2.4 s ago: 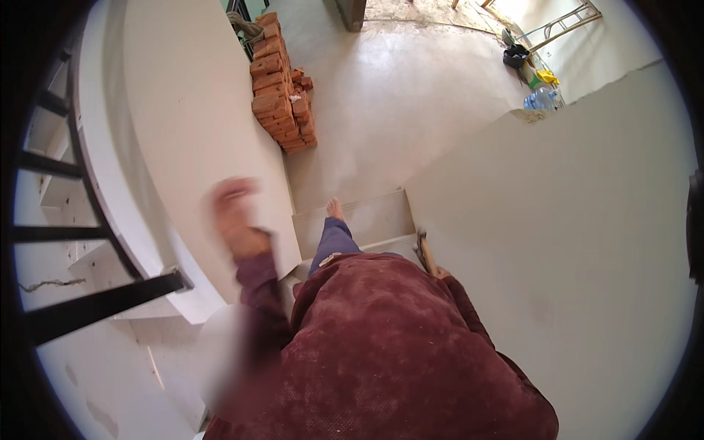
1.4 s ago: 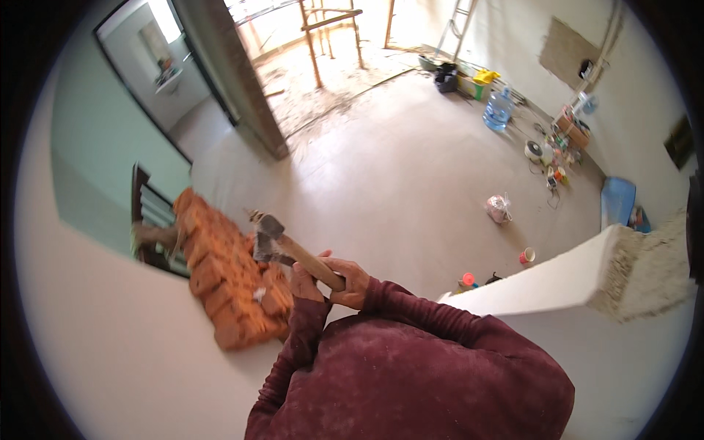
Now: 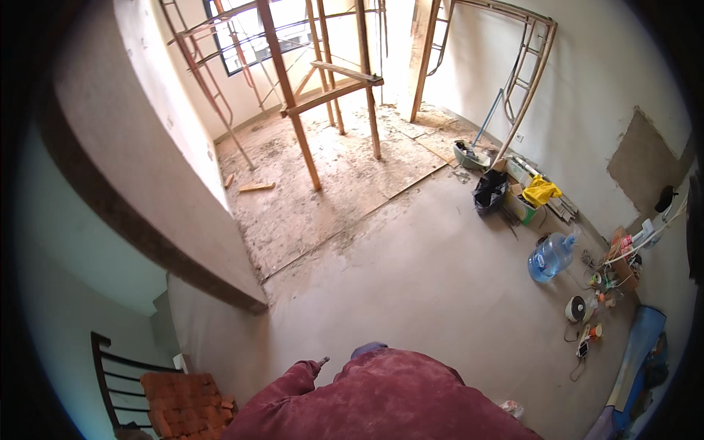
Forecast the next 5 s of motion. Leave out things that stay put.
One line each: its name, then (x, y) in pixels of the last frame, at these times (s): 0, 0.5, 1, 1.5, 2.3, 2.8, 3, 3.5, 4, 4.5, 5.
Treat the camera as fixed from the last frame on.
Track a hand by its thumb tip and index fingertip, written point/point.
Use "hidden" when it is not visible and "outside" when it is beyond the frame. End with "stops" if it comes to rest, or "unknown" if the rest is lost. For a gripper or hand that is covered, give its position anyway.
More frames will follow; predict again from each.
wooden-handled hatchet: hidden (483, 258) (486, 167) (480, 105) (456, 66) (449, 26) (443, 17) (434, 4) (440, 15) (424, 35) (420, 39)
small dark metal-handled hatchet: (321, 364) (348, 274) (369, 203) (396, 154) (408, 63) (404, 35) (407, 38) (417, 44) stops
long plywood formwork: (422, 49) (422, 49) (422, 49) (422, 49) (422, 49) (422, 49) (422, 49) (441, 34) stops
left hand: (327, 364)/(325, 372) (357, 279)/(355, 286) (376, 203)/(374, 209) (396, 156)/(395, 161) (412, 65)/(409, 68) (408, 35)/(405, 33) (411, 37)/(408, 35) (420, 43)/(419, 44) stops
right hand: (453, 382)/(459, 381) (475, 268)/(475, 271) (463, 220)/(465, 223) (476, 109)/(479, 112) (452, 66)/(454, 69) (449, 28)/(451, 26) (443, 19)/(445, 16) (432, 7)/(434, 5) (438, 17)/(442, 15) (425, 37)/(427, 33) (424, 40)/(424, 36)

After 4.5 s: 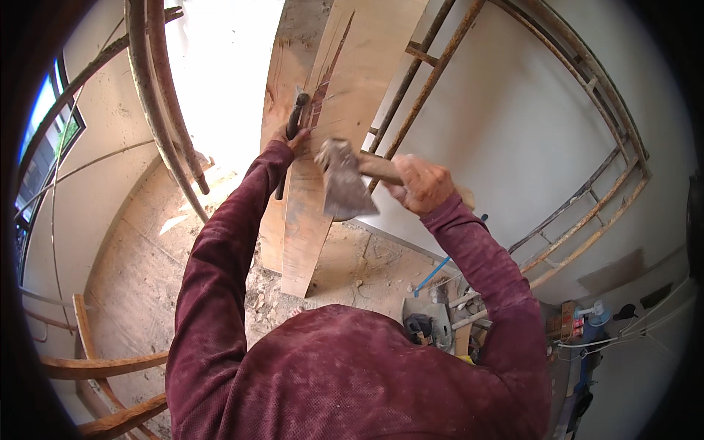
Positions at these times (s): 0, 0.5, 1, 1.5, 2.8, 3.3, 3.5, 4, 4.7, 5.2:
wooden-handled hatchet: (380, 169) (358, 195) (391, 229) (326, 283) (327, 318) (338, 271) (337, 276) (329, 300) (334, 280) (335, 276)
small dark metal-handled hatchet: (292, 130) (293, 127) (293, 127) hidden hidden (259, 265) (261, 312) (273, 347) hidden hidden
long plywood formwork: (347, 71) (351, 67) (325, 134) (308, 189) hidden (304, 262) (304, 262) (304, 262) hidden hidden
left hand: (309, 130)/(304, 131) (310, 129)/(304, 130) (309, 131)/(302, 129) (295, 123)/(291, 121) unknown
right hand: (385, 183)/(398, 162) (375, 193)/(379, 177) (395, 238)/(406, 227) (339, 286)/(344, 270) (340, 324)/(344, 313) (341, 276)/(346, 268) (341, 281)/(348, 275) (339, 298)/(342, 286) (342, 288)/(348, 281) (342, 283)/(350, 280)

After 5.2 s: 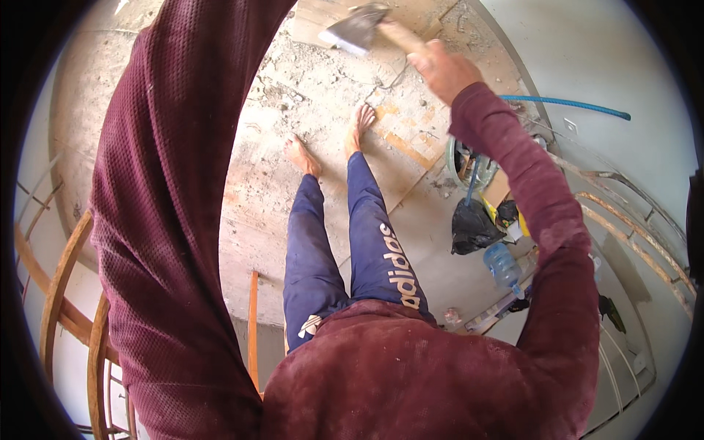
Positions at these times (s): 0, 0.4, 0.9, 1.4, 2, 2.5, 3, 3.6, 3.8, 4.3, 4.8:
wooden-handled hatchet: (401, 36) (418, 33) (352, 90) (326, 76) (340, 67) (359, 90) (485, 164) hidden hidden hidden hidden
long plywood formwork: hidden hidden (310, 36) (369, 3) (362, 16) outside hidden hidden hidden hidden hidden
right hand: (415, 57)/(429, 56) (420, 66)/(430, 54) (368, 103)/(372, 91) (345, 76)/(351, 70) (345, 76)/(356, 73) (373, 95)/(382, 91) (467, 189)/(468, 185) unknown

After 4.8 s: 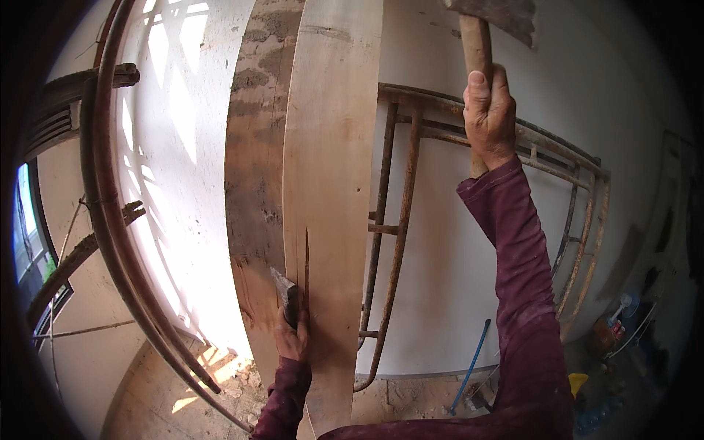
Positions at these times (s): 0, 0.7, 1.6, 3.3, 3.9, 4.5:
wooden-handled hatchet: (477, 60) (387, 279) (436, 319) outside (480, 412) (589, 182)
small dark metal-handled hatchet: (290, 308) (286, 358) (328, 417) outside hidden (312, 438)
long plywood formwork: (321, 192) (302, 166) (347, 306) (340, 396) (340, 374) (357, 338)
left hand: (303, 311)/(295, 305) (298, 356)/(296, 362) (344, 411)/(339, 413) outside outside (344, 428)/(320, 428)
right hand: (475, 73)/(475, 76) (375, 289)/(375, 278) (435, 295)/(424, 277) outside (477, 421)/(467, 420) (596, 207)/(596, 171)

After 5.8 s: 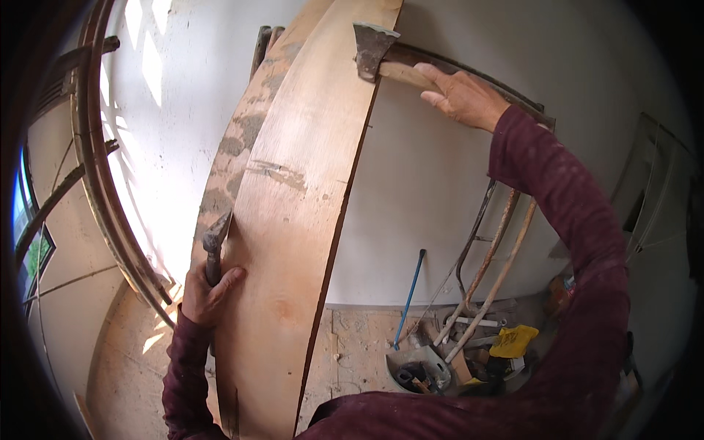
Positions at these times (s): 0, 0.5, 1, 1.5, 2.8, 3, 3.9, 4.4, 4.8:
wooden-handled hatchet: (412, 76) (473, 7) (474, 10) hidden (434, 261) (442, 310) (396, 283) (384, 222) (396, 222)
small dark metal-handled hatchet: (213, 269) (205, 273) (178, 308) (178, 319) (174, 424) outside (289, 413) (421, 274) (422, 207)
long plywood formwork: (284, 225) (280, 208) (273, 179) (275, 176) (454, 124) stops
left hand: (240, 271)/(223, 285) (225, 276)/(219, 290) (189, 307)/(189, 308) (196, 312)/(189, 309) (154, 419)/(154, 390) outside/(203, 437) (270, 436)/(276, 401) (438, 272)/(414, 278) (431, 211)/(416, 200)
right hand: (435, 73)/(431, 44) (470, 11)/(480, 1) outside outside (430, 259)/(426, 260) (433, 306)/(436, 305) (390, 296)/(389, 289) (397, 232)/(376, 232) (402, 234)/(392, 233)

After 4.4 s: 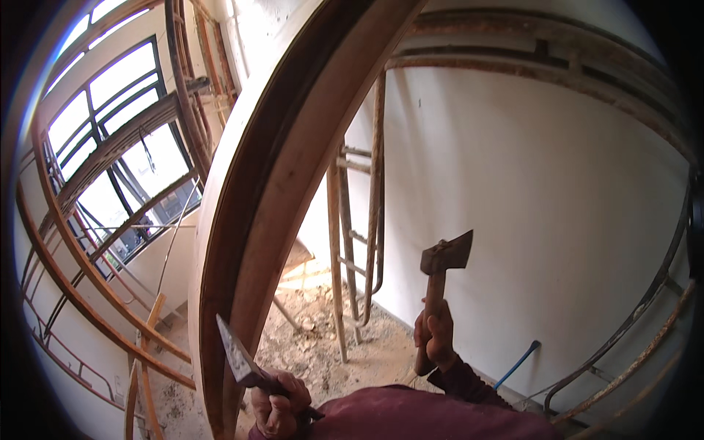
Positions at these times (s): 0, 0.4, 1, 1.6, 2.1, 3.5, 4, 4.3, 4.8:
wooden-handled hatchet: (435, 295) (474, 299) (505, 266) (472, 264) (498, 250) hidden hidden hidden hidden
small dark metal-handled hatchet: (269, 385) (381, 314) (391, 18) outside outside outside outside outside outside
left hand: (275, 401)/(287, 385) (394, 330)/(399, 296) (343, 81)/(360, 51) (295, 23)/(304, 7) outside outside outside outside outside
right hand: (435, 318)/(423, 302) (467, 320)/(462, 310) (501, 288)/(491, 275) (470, 285)/(463, 276) (493, 270)/(488, 266) unknown

